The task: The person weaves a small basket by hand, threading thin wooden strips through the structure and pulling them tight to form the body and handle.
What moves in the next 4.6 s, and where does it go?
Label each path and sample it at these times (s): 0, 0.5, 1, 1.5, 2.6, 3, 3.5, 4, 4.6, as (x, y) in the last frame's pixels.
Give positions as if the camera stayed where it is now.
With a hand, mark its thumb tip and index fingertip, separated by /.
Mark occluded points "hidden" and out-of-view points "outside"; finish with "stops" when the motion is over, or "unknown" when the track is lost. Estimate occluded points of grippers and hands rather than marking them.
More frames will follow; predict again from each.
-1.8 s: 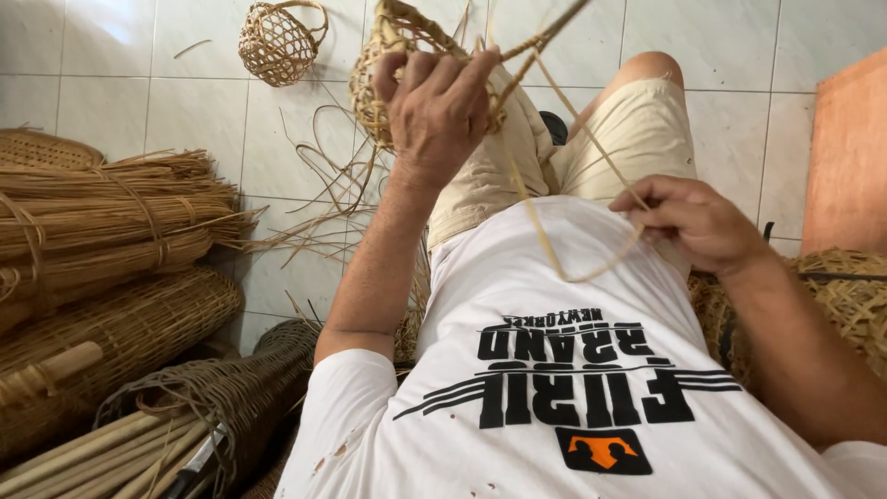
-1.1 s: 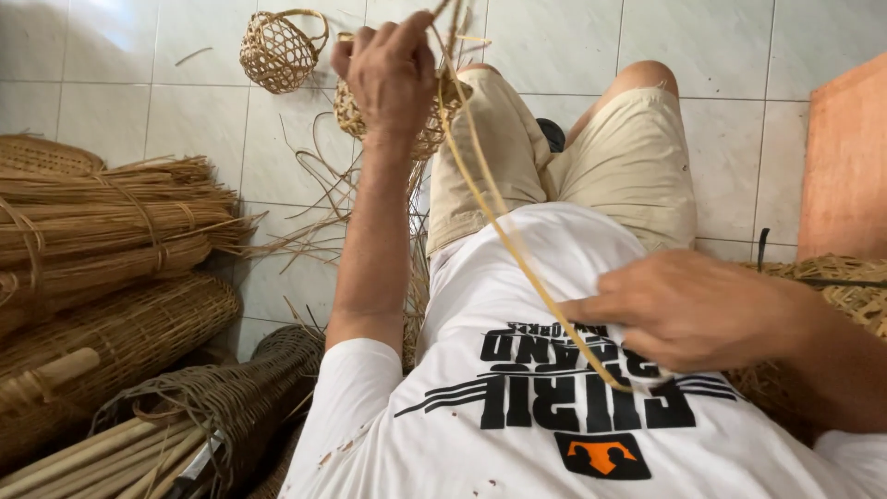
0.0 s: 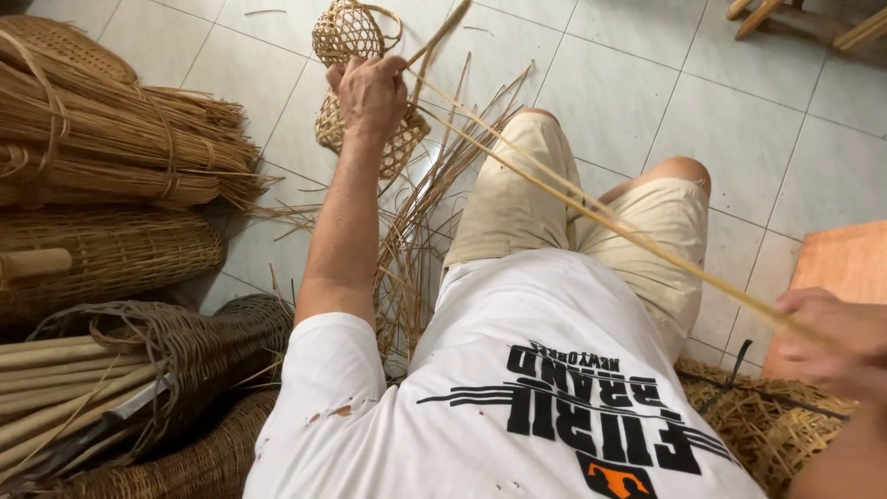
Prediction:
small woven basket with forked handle: (377, 136) (372, 147) (548, 202) (561, 212) (576, 216) (579, 215) (584, 222) stops
long thin rattan strip: (693, 269) (557, 152) (677, 269) (681, 297) (664, 199) (658, 181) (661, 180) (655, 201) (660, 191)
left hand: (400, 72)/(405, 70) (366, 77)/(375, 69) (581, 124)/(593, 115) (620, 164)/(628, 160) (671, 226)/(654, 217) (672, 212)/(654, 213) (669, 204)/(644, 206) (660, 182)/(644, 194) (655, 204)/(647, 207)
right hand: (814, 294)/(791, 280) (880, 172)/(878, 156) (643, 178)/(662, 149) (630, 188)/(621, 187) (670, 164)/(664, 177) (665, 215)/(650, 200) (660, 220)/(650, 228) (661, 212)/(658, 215) (654, 224)/(656, 232)

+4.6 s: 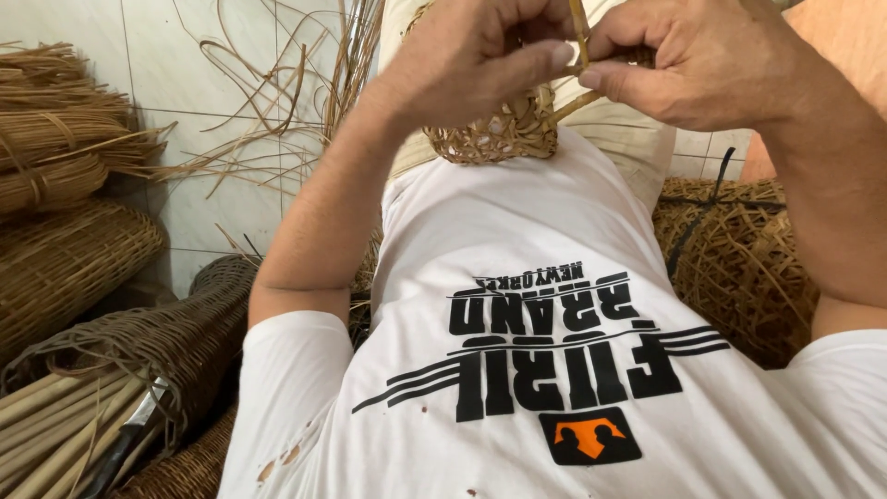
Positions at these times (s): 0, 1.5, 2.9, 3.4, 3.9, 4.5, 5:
long thin rattan strip: (579, 30) (575, 23) (554, 22) (567, 19) (572, 20) (575, 34) (568, 24)
left hand: (576, 53)/(566, 60) (536, 81)/(527, 85) (571, 64)/(580, 65) (595, 35)/(577, 41) (592, 22)/(535, 69) (558, 84)/(538, 85) (567, 90)/(543, 79)
right hand: (586, 75)/(593, 84) (584, 56)/(591, 76) (595, 75)/(584, 68) (590, 78)/(622, 84) (593, 81)/(637, 80) (582, 60)/(595, 65) (596, 58)/(595, 61)

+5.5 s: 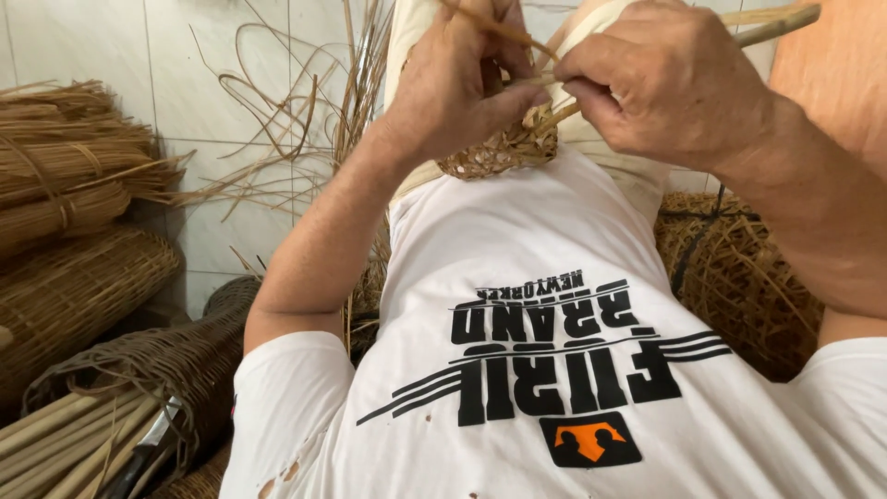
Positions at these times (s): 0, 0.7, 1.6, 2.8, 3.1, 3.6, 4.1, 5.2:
small woven basket with forked handle: (499, 132) (475, 286) (472, 125) (460, 129) (457, 127) (463, 129) (416, 81) (287, 47)
long thin rattan strip: (499, 28) (459, 165) hidden (625, 22) (607, 23) (628, 27) (521, 47) outside
left hand: (546, 94)/(521, 74) (498, 266)/(495, 230) (523, 73)/(521, 72) (484, 70)/(491, 64) (484, 59)/(488, 74) (487, 67)/(502, 68) outside outside
right hand: (569, 73)/(574, 79) (505, 255)/(510, 253) (592, 113)/(600, 116) (506, 61)/(506, 75) (503, 57)/(492, 68) (512, 91)/(500, 84) (540, 74)/(532, 77) outside

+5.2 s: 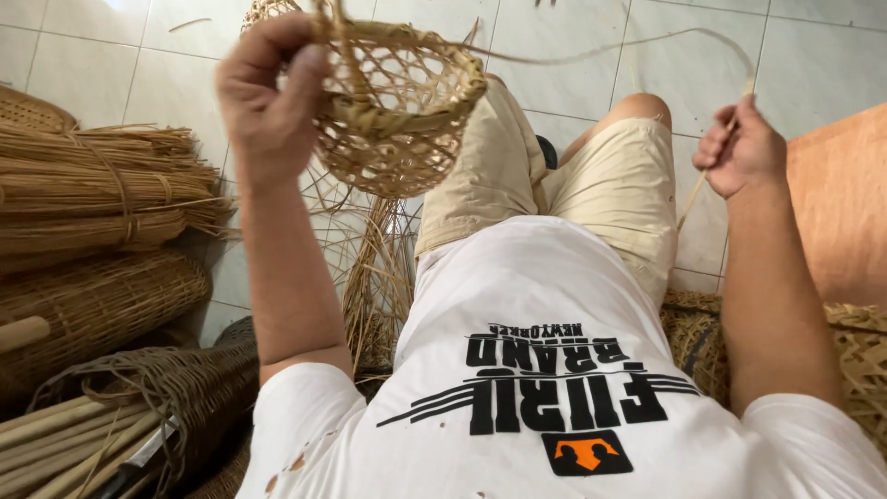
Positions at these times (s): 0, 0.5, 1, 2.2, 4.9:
small woven basket with forked handle: (395, 114) (490, 145) (512, 153) (531, 183) (442, 181)
long thin rattan strip: (693, 32) (682, 96) (667, 190) (657, 62) (559, 147)
left hand: (316, 52)/(319, 33) (442, 80)/(450, 64) (490, 88)/(499, 80) (586, 125)/(593, 122) (450, 95)/(465, 89)

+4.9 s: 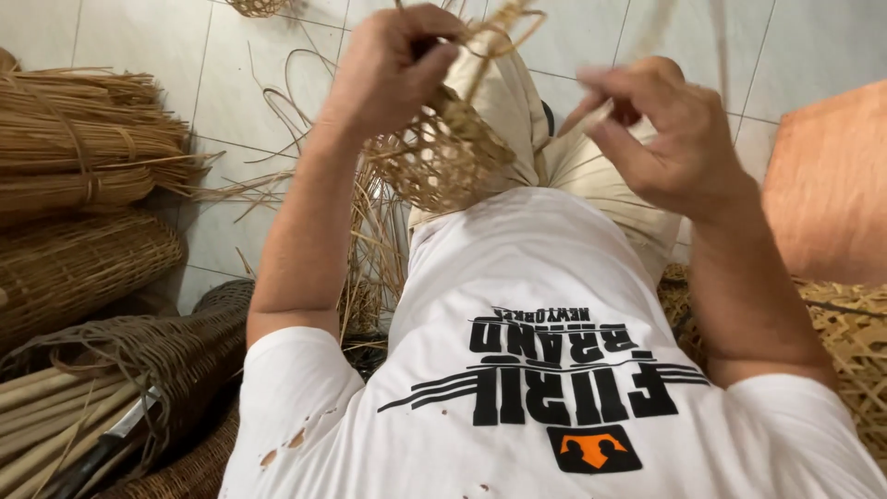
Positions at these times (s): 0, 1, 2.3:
small woven basket with forked handle: (441, 150) (484, 155) (499, 173)
long thin rattan strip: (575, 116) (660, 24) hidden
left hand: (453, 49)/(470, 43) (524, 59)/(537, 66) (569, 85)/(571, 99)
right hand: (591, 123)/(587, 81) outside/(786, 13) unknown

